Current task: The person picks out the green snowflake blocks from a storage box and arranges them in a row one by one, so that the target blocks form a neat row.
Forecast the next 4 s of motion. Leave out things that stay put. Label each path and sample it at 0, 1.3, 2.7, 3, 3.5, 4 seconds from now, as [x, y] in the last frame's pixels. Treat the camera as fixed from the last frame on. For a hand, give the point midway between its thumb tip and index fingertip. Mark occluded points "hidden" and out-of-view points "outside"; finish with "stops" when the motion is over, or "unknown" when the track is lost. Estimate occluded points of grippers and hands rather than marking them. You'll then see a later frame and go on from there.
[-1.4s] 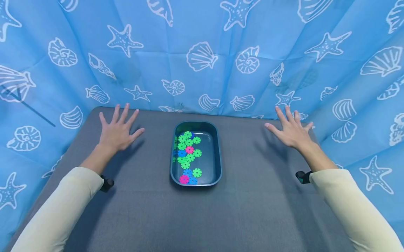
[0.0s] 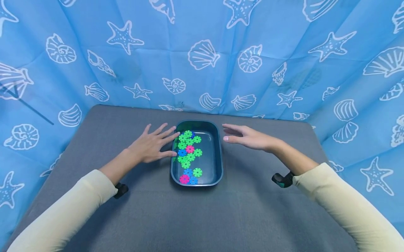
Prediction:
green snowflake block: [197, 172] [197, 172] [194, 182] stops
right hand: [227, 131] [199, 154] [194, 174] [192, 175] [190, 178] [191, 179]

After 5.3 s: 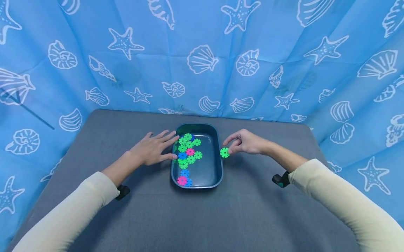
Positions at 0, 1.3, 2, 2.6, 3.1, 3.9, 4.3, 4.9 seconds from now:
right hand: [230, 149] [234, 146] [234, 140] [213, 130] [191, 148] [186, 157] [186, 158] [181, 158]

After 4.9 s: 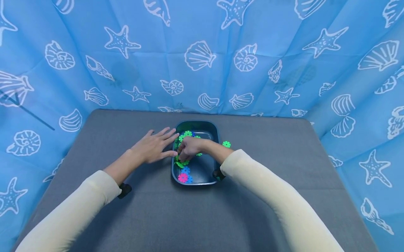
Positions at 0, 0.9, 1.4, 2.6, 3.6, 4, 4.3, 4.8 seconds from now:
green snowflake block: [179, 158] [180, 157] [192, 157] [236, 141] [234, 145] stops
right hand: [181, 156] [185, 155] [196, 153] [243, 140] [243, 146] [243, 141] [233, 132] [202, 140]

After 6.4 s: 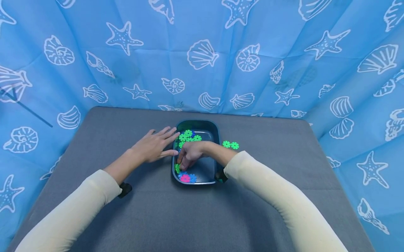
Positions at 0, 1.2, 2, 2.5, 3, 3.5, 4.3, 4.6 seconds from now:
green snowflake block: [178, 168] [181, 169] [206, 154] [237, 145] [245, 145] stops
right hand: [183, 165] [184, 167] [211, 150] [243, 142] [253, 143] [252, 144] [250, 136] [241, 124]

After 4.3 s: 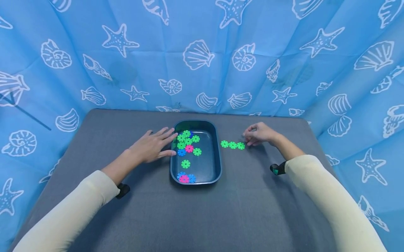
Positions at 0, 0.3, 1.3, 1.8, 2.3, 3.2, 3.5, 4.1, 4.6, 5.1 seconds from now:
green snowflake block: [186, 164] [186, 164] [186, 164] [186, 164] [179, 166] [175, 167] [175, 169] [179, 165] [197, 166] [224, 150]
right hand: [248, 135] [238, 123] [199, 152] [191, 159] [186, 161] [180, 167] [178, 167] [183, 164] [199, 161] [229, 146]

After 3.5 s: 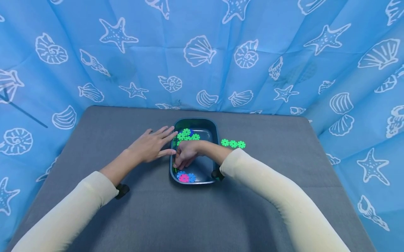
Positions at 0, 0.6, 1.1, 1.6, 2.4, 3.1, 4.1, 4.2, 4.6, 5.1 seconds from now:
green snowflake block: [175, 168] [179, 165] [197, 165] [225, 150] [251, 146] stops
right hand: [178, 167] [183, 163] [200, 160] [231, 145] [258, 143] [259, 142] [211, 129] [208, 132] [200, 141] [194, 145]

